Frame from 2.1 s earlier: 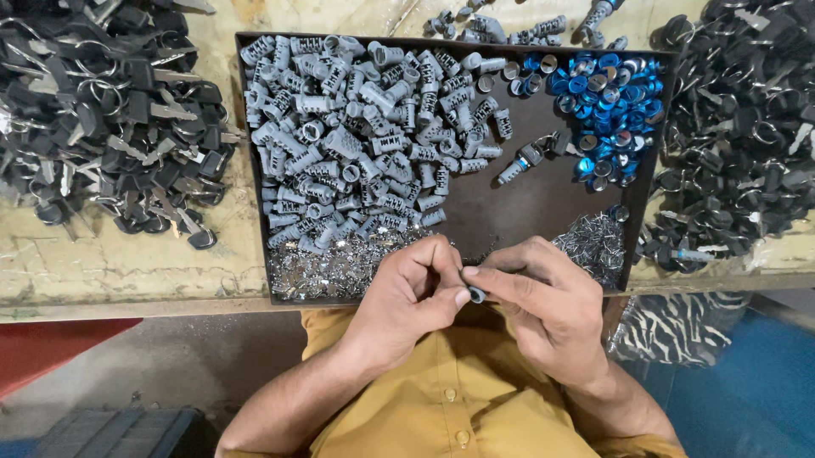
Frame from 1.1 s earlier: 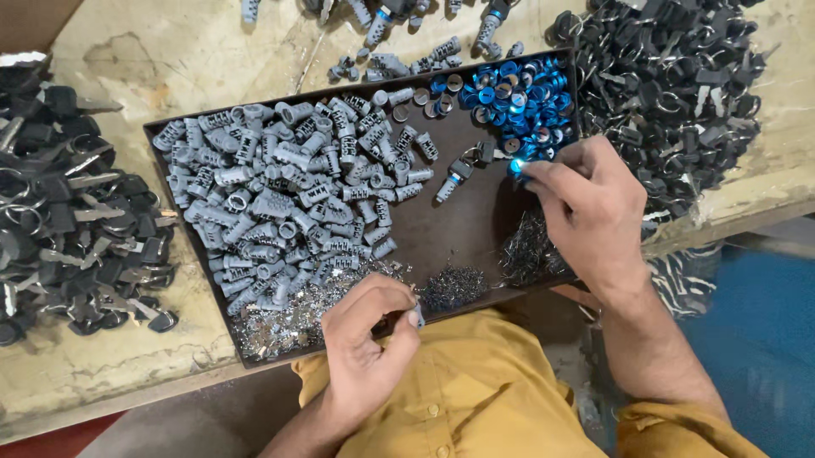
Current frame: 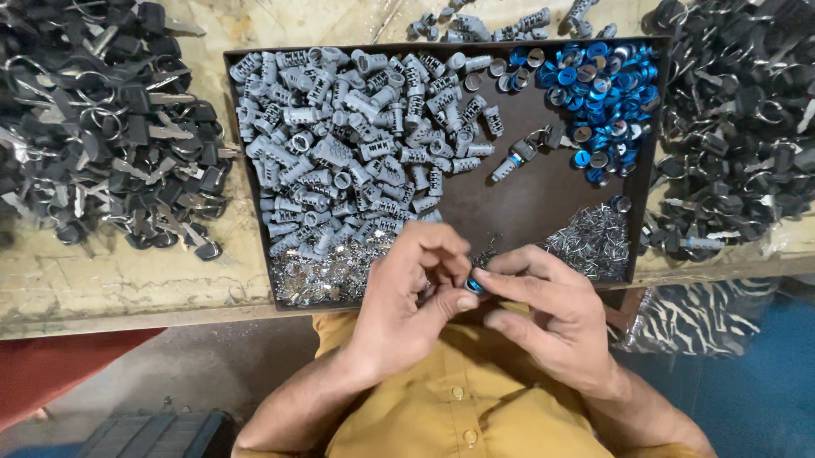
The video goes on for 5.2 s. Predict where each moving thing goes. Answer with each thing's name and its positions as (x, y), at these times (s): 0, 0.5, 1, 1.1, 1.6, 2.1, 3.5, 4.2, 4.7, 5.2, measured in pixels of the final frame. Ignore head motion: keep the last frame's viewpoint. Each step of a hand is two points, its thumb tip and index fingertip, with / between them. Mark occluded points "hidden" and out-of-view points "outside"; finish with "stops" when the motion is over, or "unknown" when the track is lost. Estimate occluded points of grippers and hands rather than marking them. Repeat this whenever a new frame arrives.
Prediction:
grey lock cylinder: (469, 289) (463, 285) (445, 271) (449, 273) hidden hidden hidden hidden hidden hidden
blue metal cap: (474, 284) (471, 279) (445, 263) (450, 265) hidden hidden hidden hidden hidden hidden
black keys with lock cylinder: (523, 151) (523, 151) (529, 213) (495, 258) hidden hidden hidden hidden hidden hidden
tiny metal lock part: hidden hidden hidden hidden hidden hidden (481, 321) (481, 303) (481, 290) (487, 292)
left hand: (472, 297)/(457, 250) (468, 285)/(464, 273) (443, 268)/(452, 255) (450, 274)/(456, 253) (458, 305)/(469, 288) (406, 285)/(392, 251) (476, 330)/(474, 323) (435, 298)/(426, 300) (472, 290)/(468, 292) (475, 290)/(473, 290)
right hand: (488, 323)/(483, 276) (479, 316)/(491, 262) (529, 244)/(537, 213) (521, 270)/(529, 252) (500, 309)/(495, 292) (618, 187)/(668, 121) (487, 330)/(495, 316) (500, 247)/(500, 231) (500, 291)/(501, 284) (496, 289)/(497, 287)

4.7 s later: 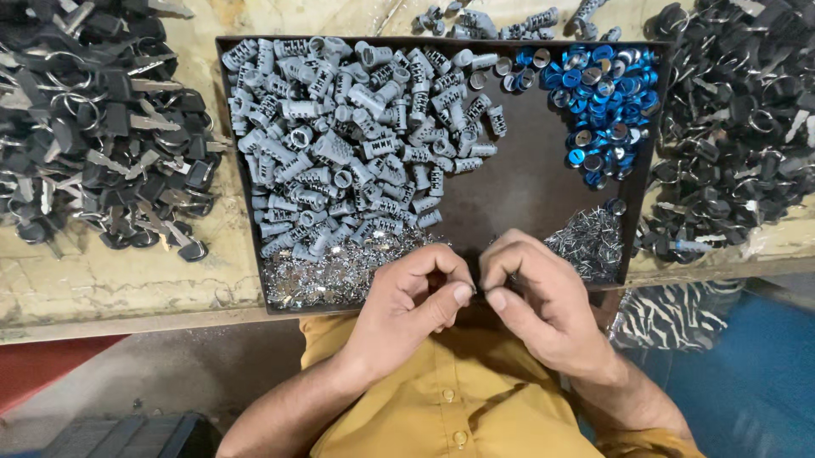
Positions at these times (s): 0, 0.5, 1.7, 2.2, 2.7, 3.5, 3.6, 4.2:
left hand: (466, 291)/(462, 293) (470, 291)/(466, 291) (421, 267)/(415, 270) (454, 273)/(455, 279) (457, 281)/(462, 286) (461, 283)/(464, 286) (462, 282)/(465, 285) (466, 287)/(463, 288)
right hand: (493, 292)/(495, 285) (491, 291)/(491, 288) (466, 248)/(460, 236) (467, 284)/(479, 280) (472, 284)/(487, 280) (477, 288)/(490, 282) (477, 287)/(490, 281) (474, 293)/(493, 284)

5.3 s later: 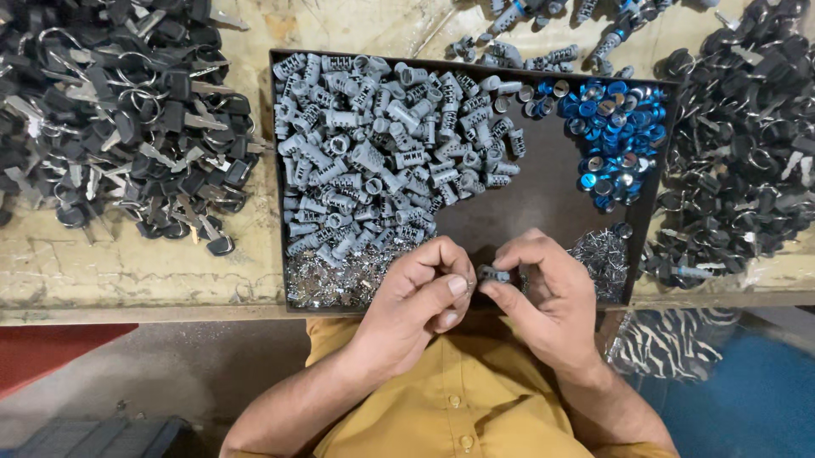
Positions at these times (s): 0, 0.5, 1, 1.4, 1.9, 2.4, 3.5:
grey lock cylinder: (493, 275) (493, 288) (481, 301) (475, 306) (473, 296) hidden (485, 301)
blue metal cap: hidden hidden hidden hidden hidden (590, 169) (492, 296)
left hand: (463, 281)/(456, 287) (473, 293)/(466, 298) (470, 308)/(453, 301) (469, 306)/(446, 305) (456, 309)/(465, 295) (450, 297)/(445, 297) (484, 312)/(474, 303)
right hand: (487, 287)/(501, 267) (507, 289)/(488, 267) (499, 298)/(478, 274) (494, 305)/(477, 282) (479, 308)/(479, 274) (600, 174)/(600, 164) (497, 308)/(490, 286)

